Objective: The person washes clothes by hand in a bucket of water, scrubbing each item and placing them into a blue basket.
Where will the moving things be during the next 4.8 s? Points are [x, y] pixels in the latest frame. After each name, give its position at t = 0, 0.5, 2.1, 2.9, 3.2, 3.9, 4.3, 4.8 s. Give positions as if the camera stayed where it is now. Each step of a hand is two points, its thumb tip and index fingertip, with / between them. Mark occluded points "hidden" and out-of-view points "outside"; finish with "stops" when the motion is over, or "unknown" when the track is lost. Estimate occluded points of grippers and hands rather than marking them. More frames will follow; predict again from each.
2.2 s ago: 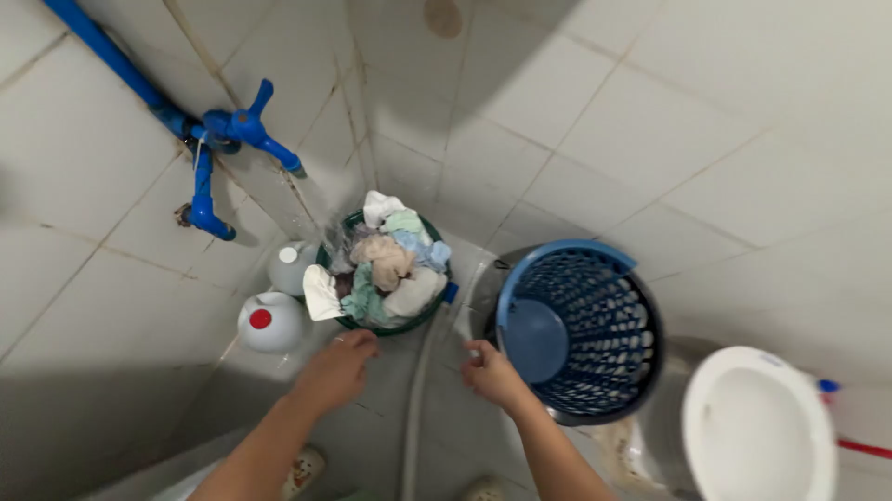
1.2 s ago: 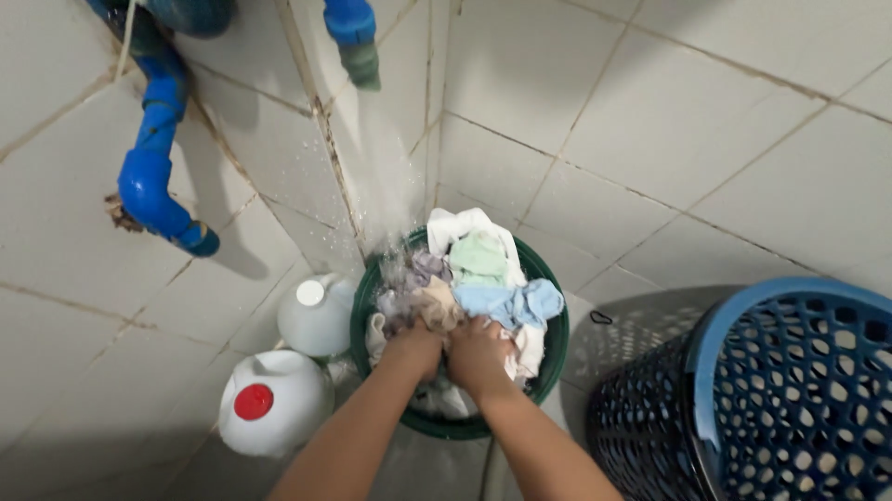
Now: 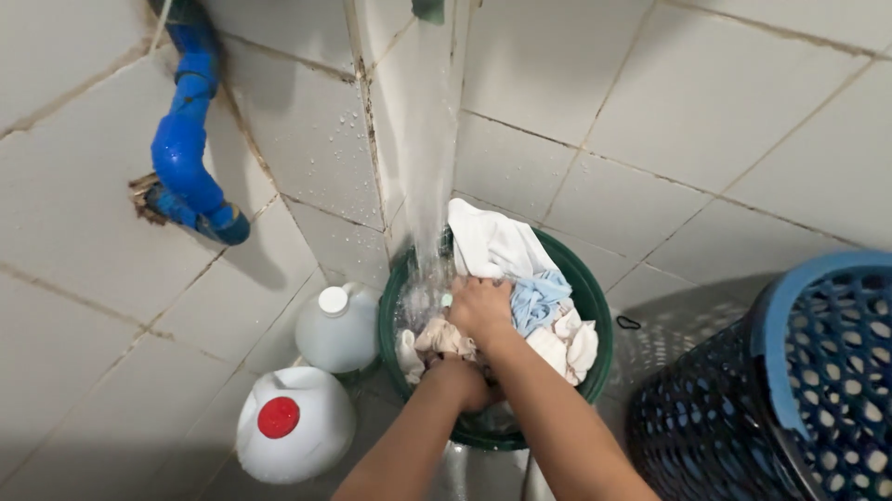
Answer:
green plastic bucket: [495, 338] [495, 338] [495, 338] [489, 345] [502, 343] [505, 353] [534, 369] [524, 453]
pale green cloth: [447, 299] hidden [492, 325] stops
beige cloth: [443, 338] [471, 341] [468, 426] stops
left hand: [505, 395]/[484, 379] [467, 364]/[463, 350] [411, 300]/[416, 278] [461, 442]/[460, 421] [467, 435]/[464, 413] [489, 444]/[470, 409] [482, 465]/[510, 430] outside
right hand: [448, 307]/[460, 285] [443, 257]/[432, 252] outside [483, 445]/[484, 405] [498, 500]/[491, 435] [523, 472]/[514, 455] [575, 490]/[562, 463] outside

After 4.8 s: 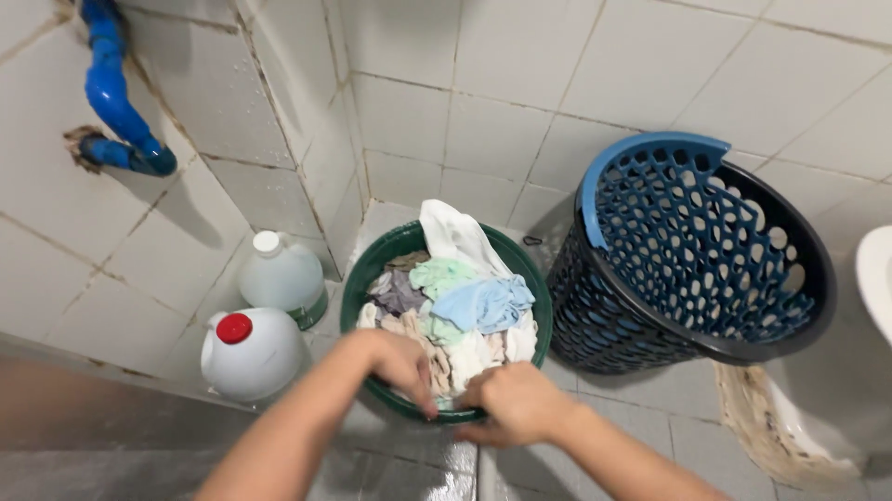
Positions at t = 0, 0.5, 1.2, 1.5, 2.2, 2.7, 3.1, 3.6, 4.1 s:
light blue and gray cloth: [484, 303] [453, 313] [456, 272] [457, 253] [459, 240] [472, 245] [474, 210] [630, 290] [630, 290]
pale green cloth: [440, 280] [440, 280] hidden hidden hidden hidden hidden [439, 278] [477, 220]
white cloth with blue print: [457, 237] [457, 237] [453, 267] hidden hidden hidden hidden [464, 271] [464, 271]
left hand: [424, 417]/[419, 397] [417, 355]/[414, 299] [421, 312]/[411, 298] [424, 280]/[406, 257] [445, 295]/[427, 248] [446, 276]/[463, 226] [495, 266]/[488, 252] [449, 308]/[438, 283] [451, 189]/[457, 163]
right hand: [472, 421]/[463, 399] [425, 335]/[444, 312] [449, 284]/[458, 296] [474, 207]/[463, 217] [468, 189]/[460, 189] [502, 202]/[503, 195] [460, 180]/[470, 182] [652, 147]/[681, 128] [504, 242]/[463, 243]

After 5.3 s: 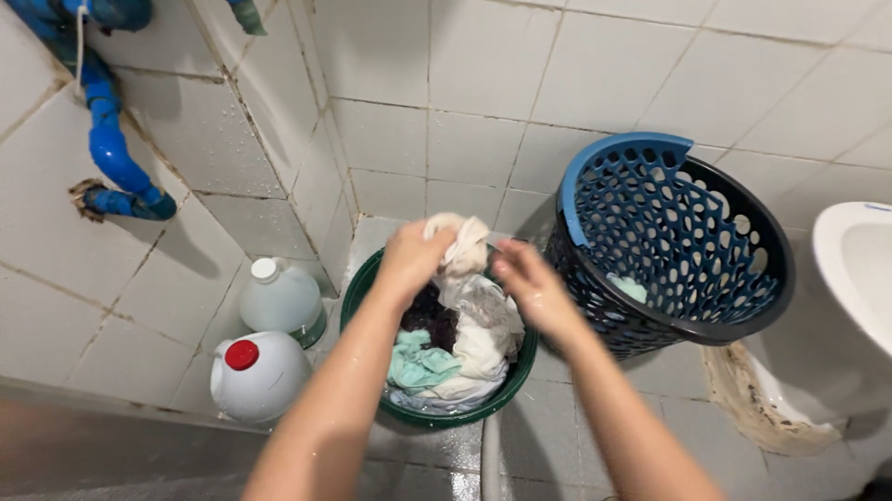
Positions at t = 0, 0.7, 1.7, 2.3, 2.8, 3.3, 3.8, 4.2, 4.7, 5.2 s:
beige cloth: [460, 244] [424, 307] [420, 318] [432, 220] [441, 250] [464, 229] [654, 248] [630, 288] stops
turquoise cloth: [418, 362] [418, 362] [421, 355] [427, 257] [410, 215] [441, 214] [661, 202] [608, 278] stops
black cloth: [429, 319] [429, 319] [429, 319] [429, 319] [429, 319] [429, 319] [429, 319] [429, 319] [433, 332] [463, 288]
olive cloth: [398, 282] [398, 282] [398, 282] [398, 282] [398, 282] [398, 282] [398, 282] [403, 274] [413, 257] [402, 264]
white cloth with blue print: [452, 282] [452, 282] [452, 282] [452, 282] [452, 282] [452, 282] [452, 282] [457, 271] [440, 243] [418, 262]
left hand: [445, 238]/[447, 240] [399, 263]/[403, 283] [406, 323]/[402, 296] [390, 229]/[391, 205] [409, 249]/[439, 247] [457, 273]/[442, 260] [430, 319]/[434, 285] [433, 261]/[434, 265] [407, 196]/[403, 191] [393, 218]/[393, 177]
right hand: [499, 263]/[496, 242] [472, 275]/[477, 285] [435, 316]/[431, 305] [494, 199]/[481, 192] [421, 225]/[414, 208] [440, 200]/[435, 207] [612, 198]/[661, 130] [477, 297]/[485, 241] [477, 302]/[496, 258] [499, 253]/[488, 221]

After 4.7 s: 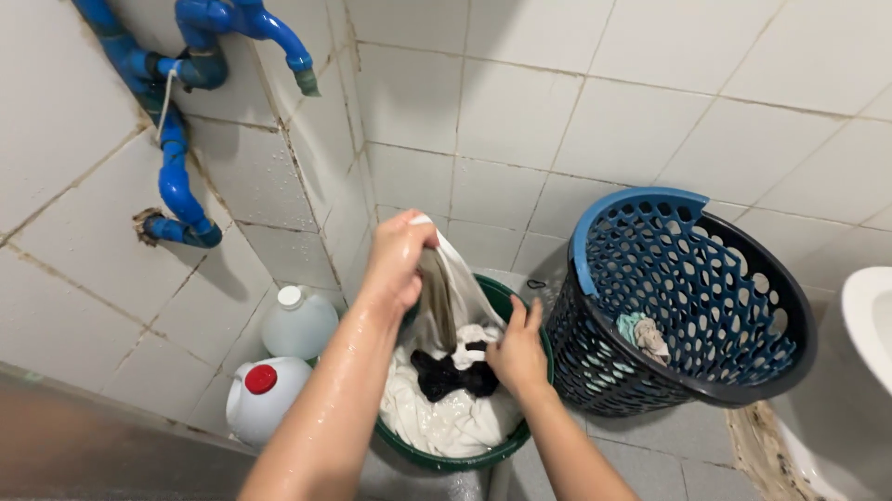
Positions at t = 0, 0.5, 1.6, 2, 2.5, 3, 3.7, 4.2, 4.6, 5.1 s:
black cloth: [453, 376] [493, 348] [459, 318] [452, 301] [455, 333] [488, 354] [492, 329] [771, 231] [837, 264] outside
olive cloth: [435, 295] [423, 300] hidden hidden [444, 294] [468, 298] [491, 288] [648, 215] [664, 251] [622, 309]
white cloth with blue print: [463, 285] [438, 302] stops
left hand: [434, 237]/[431, 233] [419, 256]/[422, 217] [440, 370]/[440, 370] [448, 336]/[453, 327] [452, 335]/[442, 313] [456, 340]/[450, 295] [507, 327]/[496, 325] [607, 209]/[626, 232] [613, 229]/[632, 249] [656, 268]/[644, 262]
right hand: [493, 342]/[515, 300] [520, 299]/[511, 266] [445, 385]/[452, 365] [453, 336]/[435, 297] [440, 293]/[434, 285] [500, 265]/[484, 264] [511, 241]/[486, 262] [722, 239]/[710, 223] [748, 266]/[733, 262] [869, 216]/[837, 209]

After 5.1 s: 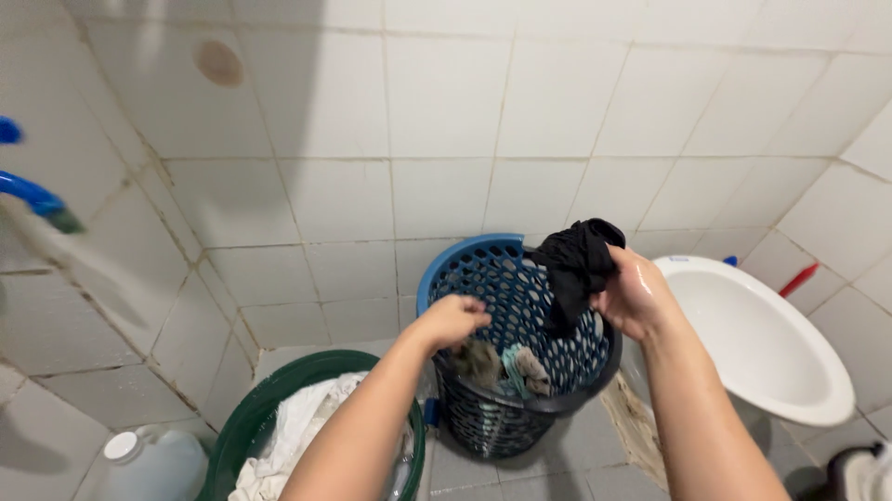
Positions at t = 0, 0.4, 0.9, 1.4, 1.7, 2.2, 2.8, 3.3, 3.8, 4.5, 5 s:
black cloth: [577, 267] [391, 108] hidden hidden hidden hidden hidden hidden hidden hidden hidden
white cloth with blue print: [307, 411] [307, 411] [307, 411] [307, 411] [307, 411] [307, 411] [331, 324] [279, 387] [286, 383] [383, 350] [481, 380]
pale pink cloth: [295, 459] [295, 459] [295, 459] [295, 459] [295, 459] [295, 459] [295, 459] [295, 459] [295, 459] [295, 459] [363, 409]
large cream garment: [268, 473] [299, 474] [322, 475] [335, 475] [355, 472] [362, 475] outside stops
left hand: [489, 317]/[486, 312] [371, 63]/[376, 23] [53, 59]/[46, 5] [309, 433]/[303, 413] [317, 477]/[327, 440] [349, 470]/[330, 445] [374, 371]/[359, 352] [254, 364]/[275, 352] [258, 371]/[299, 358] [370, 359]/[351, 324] [376, 401]/[378, 395]
right hand: [599, 243]/[582, 241] [407, 122]/[400, 35] outside [344, 418]/[341, 395] [363, 444]/[378, 403] [350, 410]/[372, 402] [305, 225]/[311, 234] [345, 373]/[285, 375] [305, 356]/[312, 325] [409, 305]/[407, 310] [403, 360]/[402, 347]

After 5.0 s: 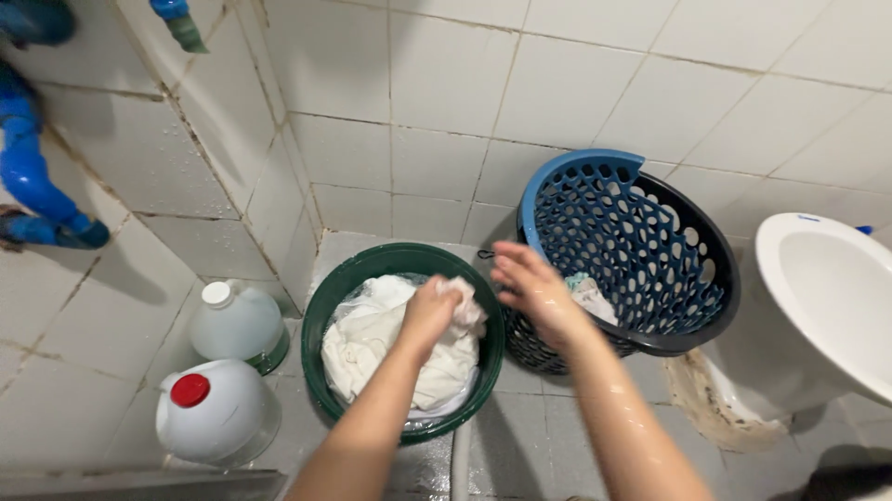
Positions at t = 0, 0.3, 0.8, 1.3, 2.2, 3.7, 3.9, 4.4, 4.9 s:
pale pink cloth: [461, 303] [444, 287] [420, 292] [642, 261] [591, 295] stops
large cream garment: [383, 355] [383, 355] [383, 355] [406, 335] [385, 309] hidden [361, 327] hidden hidden
left hand: [455, 296]/[455, 291] [422, 252]/[432, 259] [415, 253]/[426, 258] [400, 371]/[386, 334] [379, 365]/[364, 309] [331, 229]/[327, 213] [356, 223]/[353, 204] [315, 284]/[388, 289] [370, 211]/[353, 180]
right hand: [506, 263]/[498, 248] [479, 258]/[463, 253] [430, 245]/[444, 260] [538, 252]/[541, 229] [418, 346]/[416, 308] [532, 179]/[510, 182] [475, 266]/[426, 264] [448, 243]/[456, 191] [484, 183]/[446, 184]

